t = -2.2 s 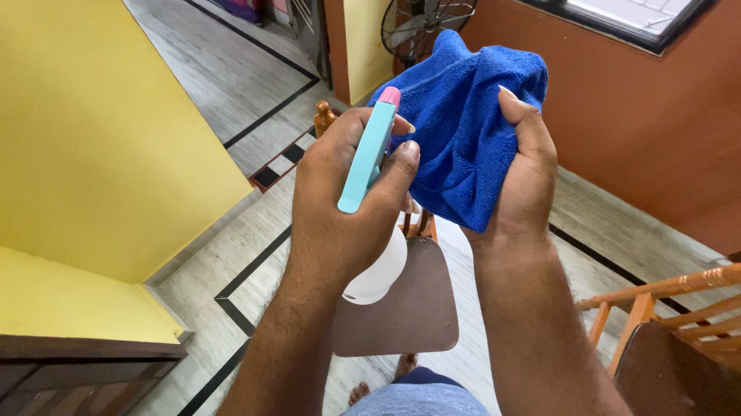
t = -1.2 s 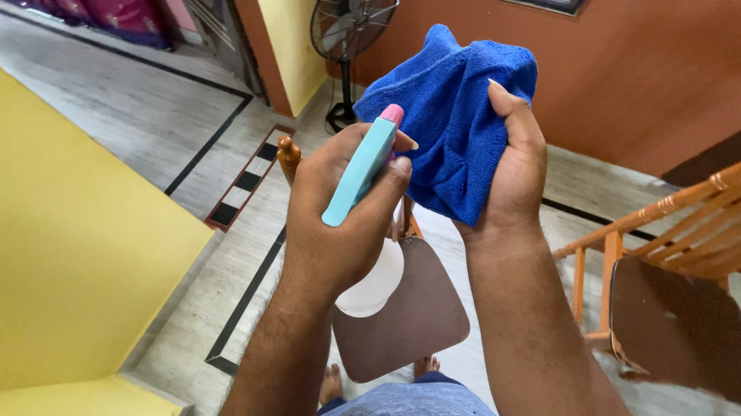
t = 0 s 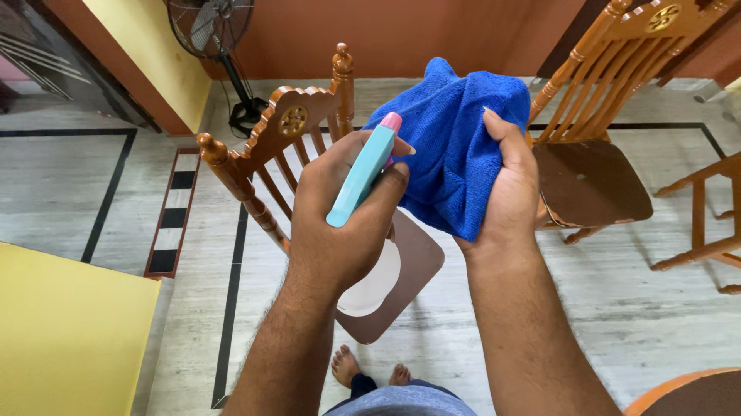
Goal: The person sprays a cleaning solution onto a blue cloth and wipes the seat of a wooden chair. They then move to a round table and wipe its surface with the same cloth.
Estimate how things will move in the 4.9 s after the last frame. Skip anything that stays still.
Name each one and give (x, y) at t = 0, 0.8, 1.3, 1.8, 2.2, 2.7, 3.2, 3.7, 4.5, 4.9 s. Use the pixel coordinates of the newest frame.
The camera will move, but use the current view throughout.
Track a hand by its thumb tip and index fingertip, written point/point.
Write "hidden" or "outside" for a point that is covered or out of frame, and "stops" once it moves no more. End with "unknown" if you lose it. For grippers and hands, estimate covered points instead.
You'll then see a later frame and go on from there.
white spray bottle with teal and pink nozzle: (359, 181) (381, 229) (323, 225) (306, 233) (313, 251) (326, 268) (344, 265) (349, 262) stops
blue microfiber cloth: (454, 144) (471, 180) (401, 198) (381, 224) (380, 244) (376, 260) (376, 255) (403, 247) (425, 244) (384, 227)
left hand: (403, 170)/(408, 159) (408, 221)/(413, 207) (347, 223)/(349, 209) (323, 232)/(329, 222) (330, 249)/(332, 239) (336, 266)/(339, 259) (350, 266)/(350, 260) (355, 260)/(354, 259) (357, 260)/(357, 257) (356, 255)/(355, 251)
right hand: (495, 113)/(466, 90) (513, 156)/(490, 141) (428, 177)/(413, 165) (404, 208)/(391, 199) (399, 229)/(390, 222) (393, 246)/(385, 243) (377, 251)/(374, 250) (407, 242)/(409, 238) (414, 265)/(418, 237) (365, 256)/(365, 230)

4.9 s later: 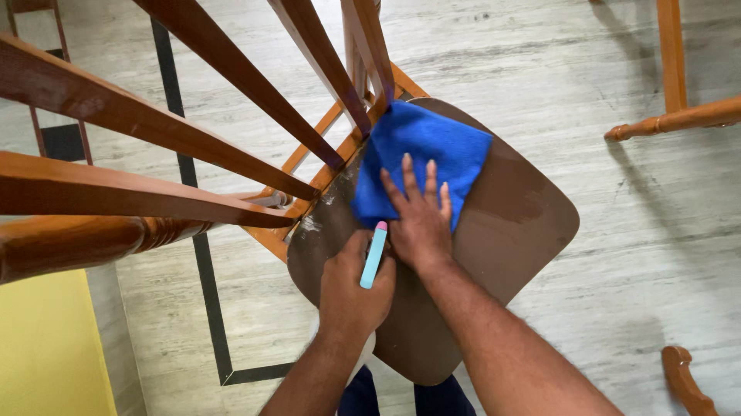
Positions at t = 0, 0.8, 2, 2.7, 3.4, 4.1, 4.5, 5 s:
white spray bottle with teal and pink nozzle: (373, 260) (380, 269) (378, 285) (368, 305) (368, 340) (384, 349) (381, 349) (395, 360)
blue microfiber cloth: (420, 159) (393, 211) (464, 135) (420, 178) (361, 245) (519, 187) (458, 212) (380, 276)
left hand: (387, 257)/(382, 241) (393, 264)/(386, 247) (390, 286)/(384, 272) (381, 305)/(374, 282) (383, 338)/(375, 325) (394, 357)/(386, 344) (393, 354)/(386, 345) (406, 363)/(399, 345)
right hand: (393, 220)/(384, 172) (403, 286)/(377, 255) (455, 179)/(445, 126) (396, 240)/(382, 190) (366, 313)/(338, 278) (496, 246)/(484, 199) (431, 269)/(422, 219) (384, 354)/(364, 319)

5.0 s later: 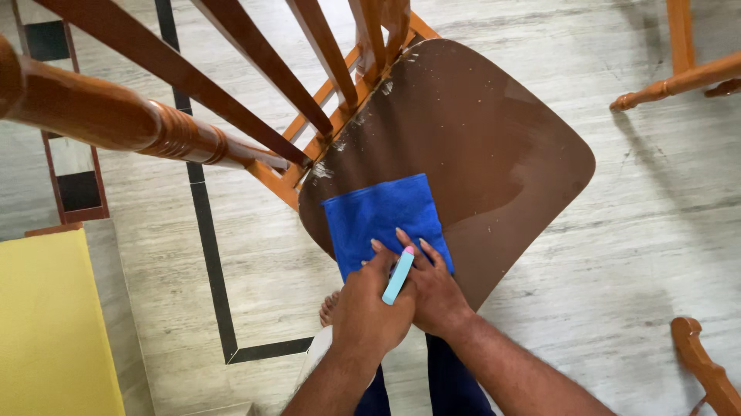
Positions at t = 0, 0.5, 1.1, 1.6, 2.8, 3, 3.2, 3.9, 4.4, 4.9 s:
white spray bottle with teal and pink nozzle: (397, 280) (476, 296) (514, 294) (513, 289) (485, 306) (475, 307) (473, 297) (448, 297) (436, 276) (427, 245)
blue microfiber cloth: (382, 222) (382, 250) (483, 182) (551, 157) (495, 232) (493, 242) (501, 229) (556, 174) (520, 223) (452, 248)
left hand: (407, 280)/(400, 269) (483, 300)/(474, 280) (529, 296)/(517, 277) (523, 292)/(512, 279) (502, 306)/(489, 296) (488, 312)/(478, 300) (487, 298)/(478, 283) (452, 315)/(444, 291) (447, 281)/(441, 270) (444, 252)/(436, 239)
right hand: (387, 294)/(368, 260) (445, 262)/(403, 255) (489, 245)/(461, 208) (537, 211)/(522, 171) (456, 287)/(465, 246) (453, 296)/(462, 258) (478, 283)/(469, 243) (523, 230)/(519, 187) (489, 277)/(490, 229) (425, 309)/(416, 273)

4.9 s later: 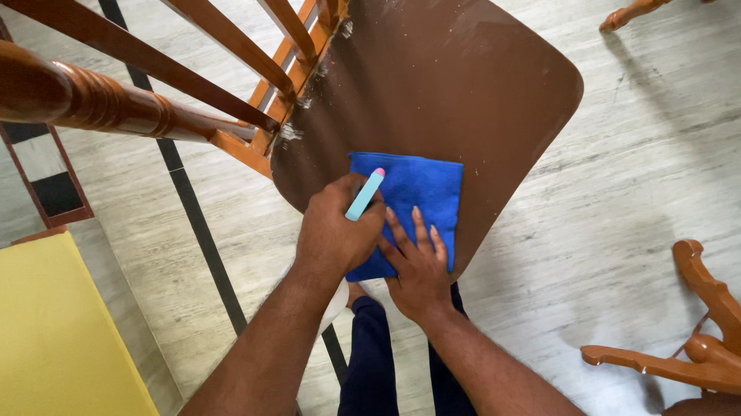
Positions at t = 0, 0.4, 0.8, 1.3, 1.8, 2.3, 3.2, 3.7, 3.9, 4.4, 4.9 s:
white spray bottle with teal and pink nozzle: (364, 198) (365, 204) (364, 203) (378, 207) (394, 216) (397, 212) (375, 189) (371, 185) (369, 186) stops
blue microfiber cloth: (409, 208) (369, 213) (423, 148) (490, 107) (455, 124) (353, 187) (489, 124) (435, 225) (417, 246) (399, 196) (407, 108)
left hand: (378, 202)/(374, 192) (377, 206)/(375, 200) (377, 206)/(377, 203) (387, 214)/(384, 213) (404, 219)/(401, 205) (407, 210)/(403, 201) (389, 193)/(391, 194) (389, 187)/(386, 184) stops
right hand: (388, 271)/(374, 234) (389, 273)/(364, 256) (444, 209)/(405, 176) (484, 165)/(460, 127) (432, 189)/(417, 140) (381, 257)/(363, 226) (483, 188)/(457, 149) (446, 281)/(412, 249) (428, 299)/(399, 277) (413, 251)/(379, 228) (425, 177)/(389, 135)

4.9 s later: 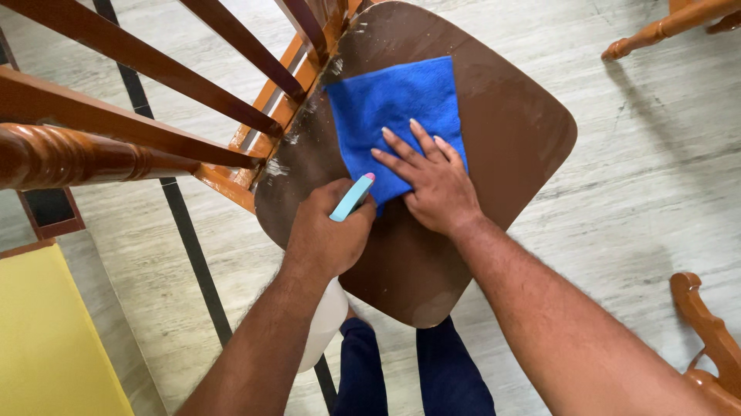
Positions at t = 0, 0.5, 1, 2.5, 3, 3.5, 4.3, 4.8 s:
white spray bottle with teal and pink nozzle: (350, 201) (347, 201) (344, 200) (348, 197) (349, 206) (345, 208) (404, 274) hidden
blue microfiber cloth: (395, 125) (454, 77) (402, 105) (469, 125) (429, 165) (451, 142) outside hidden
left hand: (370, 202)/(370, 200) (361, 206)/(360, 206) (364, 202)/(365, 194) (363, 202)/(369, 197) (369, 210)/(375, 201) (371, 219)/(373, 195) (533, 341)/(518, 217) unknown
right hand: (412, 192)/(377, 152) (437, 141)/(422, 95) (385, 180)/(363, 129) (468, 166)/(474, 142) (472, 154)/(444, 137) (490, 129)/(460, 103) unknown

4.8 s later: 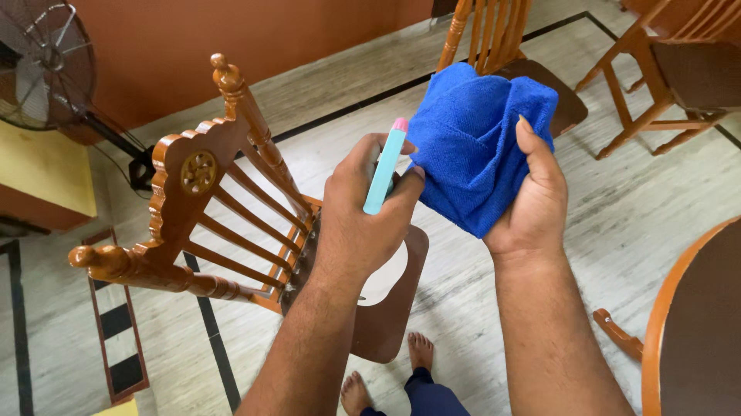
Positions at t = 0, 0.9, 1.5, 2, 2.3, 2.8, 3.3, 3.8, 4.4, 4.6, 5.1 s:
white spray bottle with teal and pink nozzle: (383, 173) (462, 140) (604, 165) outside outside outside outside hidden outside outside hidden
blue microfiber cloth: (479, 144) (656, 124) outside outside outside outside hidden hidden hidden hidden hidden
left hand: (415, 174)/(410, 153) (530, 156)/(514, 109) outside/(674, 144) outside outside unknown
right hand: (525, 121)/(498, 96) outside/(734, 43) outside outside unknown

